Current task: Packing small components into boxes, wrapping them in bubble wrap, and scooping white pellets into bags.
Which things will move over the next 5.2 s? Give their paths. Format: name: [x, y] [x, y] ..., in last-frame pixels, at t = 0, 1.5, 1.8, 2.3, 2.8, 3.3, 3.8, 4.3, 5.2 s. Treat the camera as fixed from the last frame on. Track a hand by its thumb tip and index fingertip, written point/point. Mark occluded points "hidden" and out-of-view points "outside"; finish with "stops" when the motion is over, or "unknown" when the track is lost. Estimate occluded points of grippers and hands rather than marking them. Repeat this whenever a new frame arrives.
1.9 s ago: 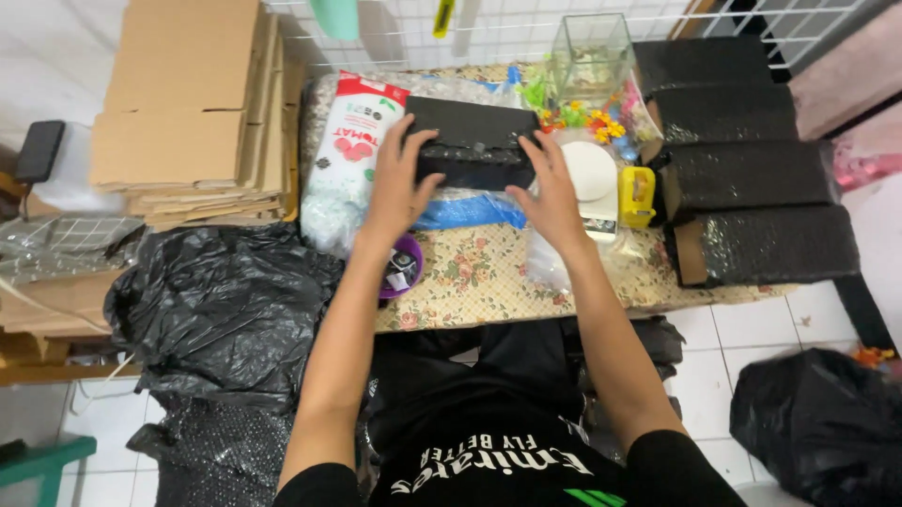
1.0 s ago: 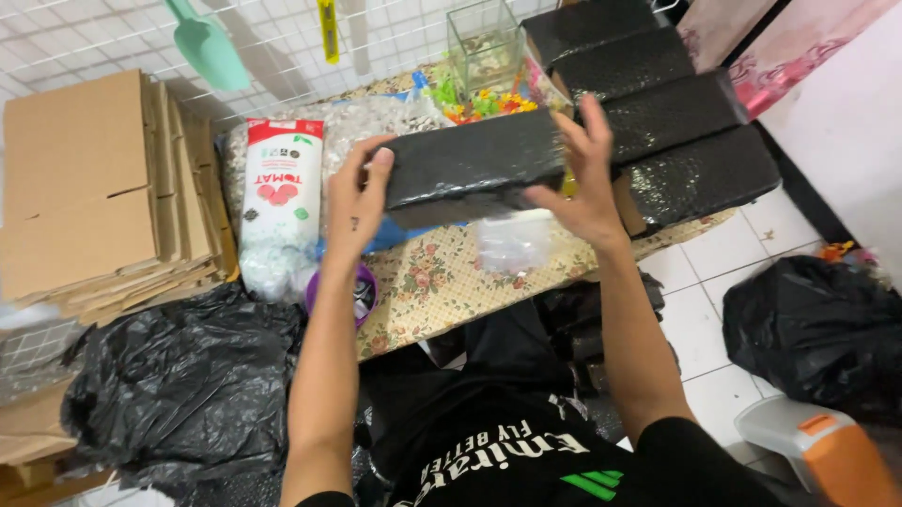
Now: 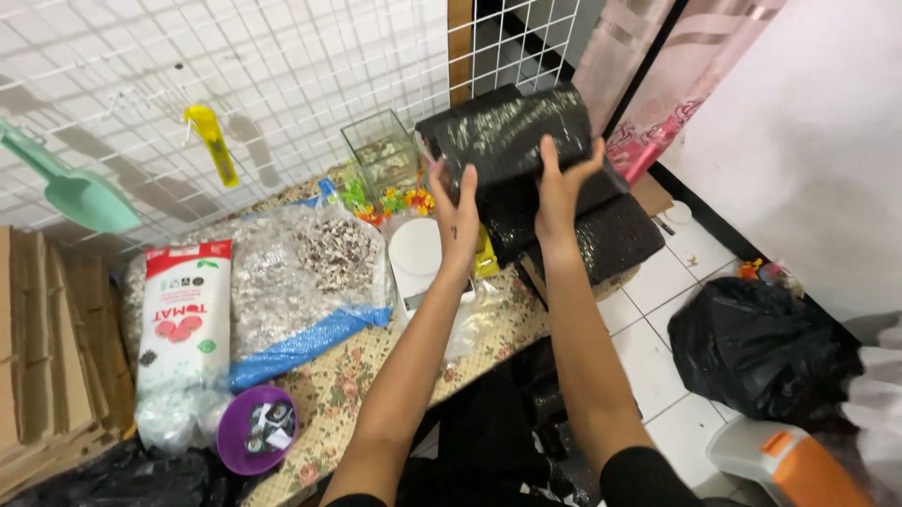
black bubble-wrapped box: [507, 137] [482, 89] stops
left hand: [472, 161]/[444, 156] [470, 171]/[480, 153] [395, 246]/[399, 229] [252, 353]/[254, 336] [153, 422]/[145, 407] [150, 421]/[139, 405] [135, 429]/[128, 417] [177, 423]/[153, 416] [170, 408]/[174, 410]
right hand: [541, 137]/[601, 137] [475, 132]/[508, 107] [435, 212]/[440, 190] [288, 336]/[278, 328] [195, 400]/[176, 389] [185, 400]/[165, 379] [185, 387]/[181, 387] [174, 390]/[165, 383] [186, 388]/[176, 401]

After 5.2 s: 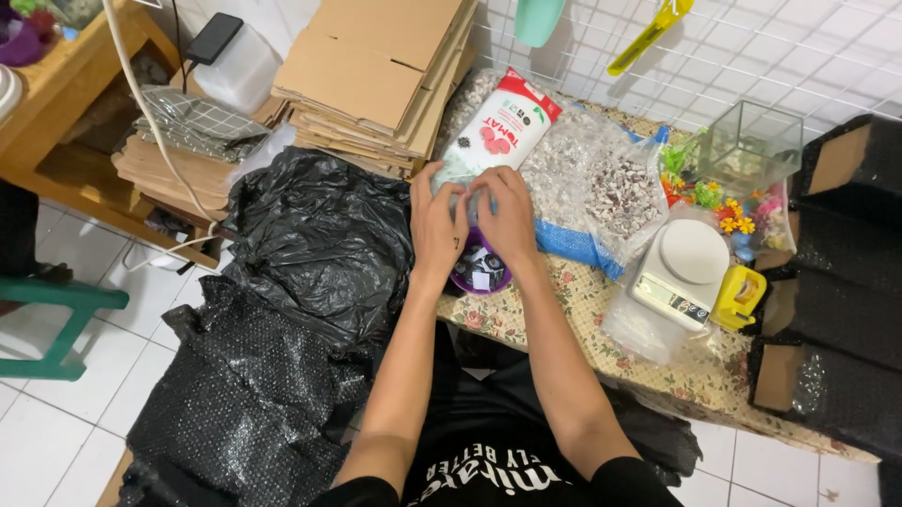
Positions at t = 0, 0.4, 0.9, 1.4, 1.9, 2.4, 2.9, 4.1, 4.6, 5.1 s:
small clear plastic bag: hidden hidden hidden hidden [447, 214] [459, 208] [457, 199] [626, 194] [588, 199] [581, 205]
left hand: [465, 191]/[462, 195] [465, 192]/[465, 197] [475, 209]/[466, 202] [459, 194]/[457, 201] [450, 200]/[454, 205] [454, 218]/[463, 198] [441, 198]/[447, 205] [448, 190]/[437, 187] [549, 211]/[523, 170] [570, 174]/[564, 183]
right hand: [481, 188]/[472, 191] [473, 198]/[474, 192] [481, 188]/[473, 188] [487, 194]/[480, 182] [470, 204]/[465, 193] [481, 189]/[470, 186] [467, 207]/[457, 166] [638, 187]/[673, 168] [593, 178]/[603, 177] [600, 225]/[610, 212]

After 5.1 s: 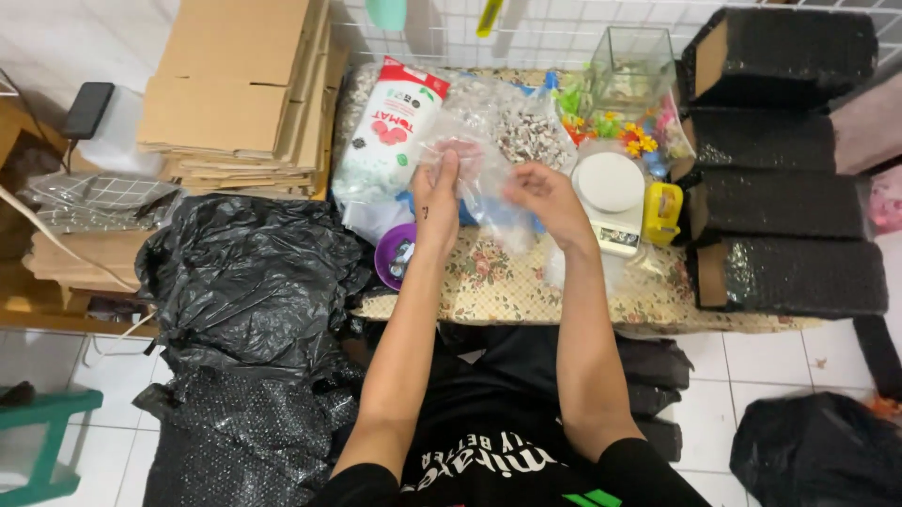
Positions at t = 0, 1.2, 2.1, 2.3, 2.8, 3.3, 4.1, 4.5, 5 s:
small clear plastic bag: [476, 176] [518, 98] [520, 145] [518, 146] [486, 113] [500, 124] [495, 98] stops
left hand: [453, 150]/[453, 159] [508, 121]/[508, 130] [474, 116]/[483, 100] [511, 131]/[503, 114] [462, 119]/[445, 128] [461, 115]/[441, 106] [488, 121]/[486, 121] [495, 115]/[498, 126] [515, 122]/[498, 120]
right hand: [501, 189]/[508, 174] [534, 115]/[529, 108] [547, 116]/[590, 79] [528, 125]/[560, 73] [507, 132]/[518, 104] [545, 119]/[552, 107] [497, 127]/[495, 118] [526, 119]/[543, 99] [518, 121]/[540, 89]

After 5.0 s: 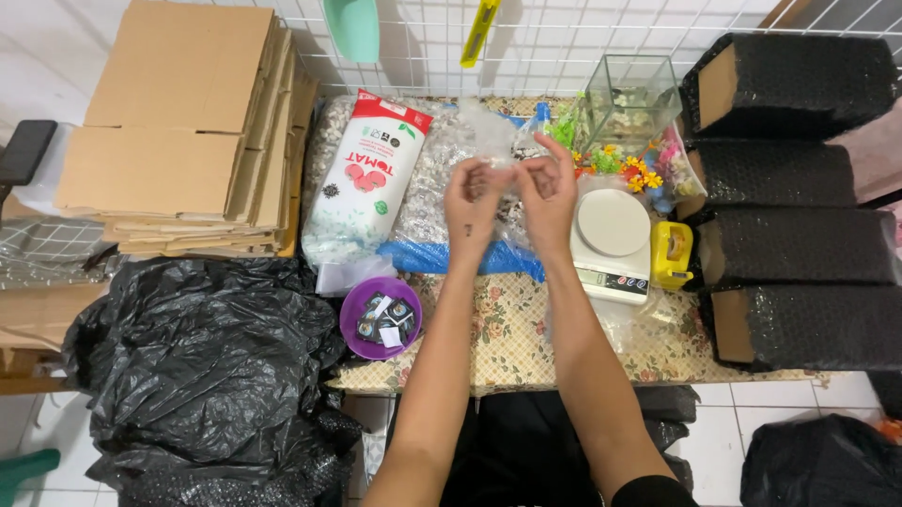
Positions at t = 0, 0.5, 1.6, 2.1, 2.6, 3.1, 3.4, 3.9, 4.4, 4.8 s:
small clear plastic bag: [493, 145] [491, 151] [496, 152] [520, 184] [509, 178] [511, 183] [487, 191] [304, 260] [281, 262] [346, 274]
mint green plastic scoop: [351, 25] [351, 25] [351, 25] [351, 25] [351, 25] [351, 25] [351, 25] [351, 25] outside [334, 37]
left hand: [511, 169]/[491, 164] [467, 169]/[459, 157] [480, 182]/[470, 153] [512, 194]/[515, 167] [519, 189]/[510, 162] [486, 182]/[499, 183] [453, 200]/[474, 200] [279, 275]/[288, 249] [260, 277]/[265, 255] [326, 278]/[320, 264]
right hand: [514, 167]/[540, 131] [514, 172]/[517, 167] [481, 192]/[503, 156] [545, 156]/[538, 157] [528, 167]/[528, 155] [504, 180]/[515, 141] [550, 164]/[520, 145] [329, 100]/[318, 54] [301, 9]/outside [317, 4]/outside

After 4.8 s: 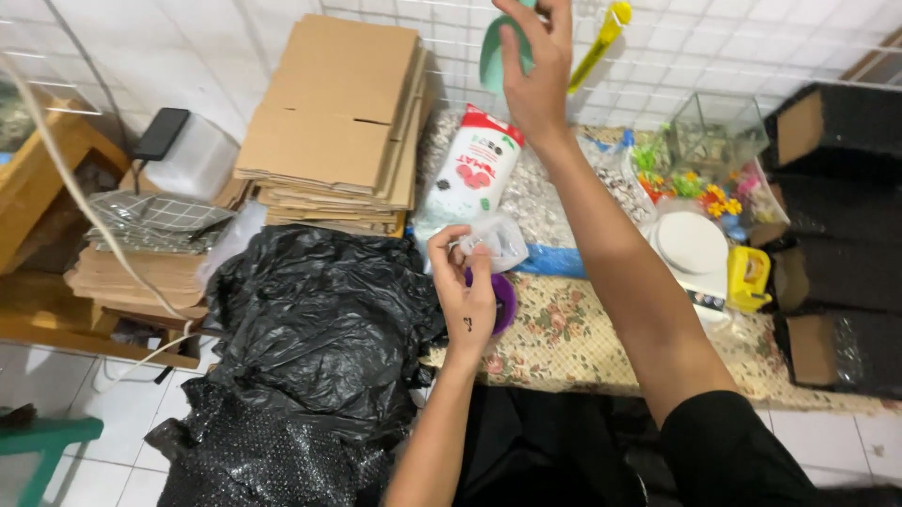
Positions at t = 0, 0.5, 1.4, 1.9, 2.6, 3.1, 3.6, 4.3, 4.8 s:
small clear plastic bag: [495, 244] [584, 252] [584, 191] [584, 192] [574, 196] [574, 186] [573, 186] [585, 185] [577, 182]
mint green plastic scoop: [505, 51] [629, 188] [628, 202] [663, 187] [613, 190] [646, 213] [624, 212] [640, 182] [652, 184]
left hand: [479, 245]/[472, 233] [566, 244]/[577, 239] [608, 213]/[591, 179] [596, 213]/[587, 175] [592, 210]/[580, 188] [587, 202]/[555, 169] [590, 189]/[560, 171] [592, 201]/[593, 202] [584, 198]/[585, 200]
right hand: [508, 23]/[495, 2] [660, 168]/[688, 139] [663, 197]/[662, 197] [722, 187]/[713, 191] [651, 182]/[648, 177] [689, 193]/[686, 195] [666, 212]/[662, 211] [695, 183]/[693, 180] [692, 190]/[695, 181]

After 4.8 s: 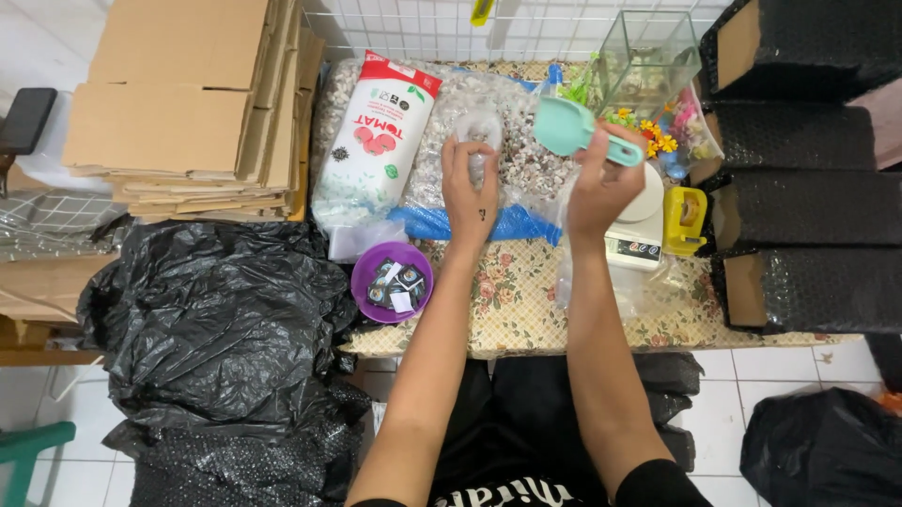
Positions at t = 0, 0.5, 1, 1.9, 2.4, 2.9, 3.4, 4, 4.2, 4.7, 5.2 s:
mint green plastic scoop: [568, 128] [565, 157] [540, 146] [563, 134] [522, 129] [581, 154] [559, 142] [570, 139] [588, 130] [579, 129] [508, 129]
left hand: [489, 153]/[489, 156] [493, 153]/[486, 156] [493, 153]/[487, 158] [503, 159]/[503, 161] [503, 159]/[500, 162] [497, 155]/[492, 157] [499, 157]/[495, 157] [507, 159]/[502, 161] stops
right hand: [599, 134]/[603, 123] [599, 153]/[595, 155] [554, 157]/[556, 160] [621, 145]/[607, 154] [543, 138]/[544, 129] [613, 142]/[602, 149] [572, 139]/[567, 140] [612, 150]/[595, 150] [637, 152]/[619, 147] [653, 145]/[625, 142] [528, 155]/[529, 143]

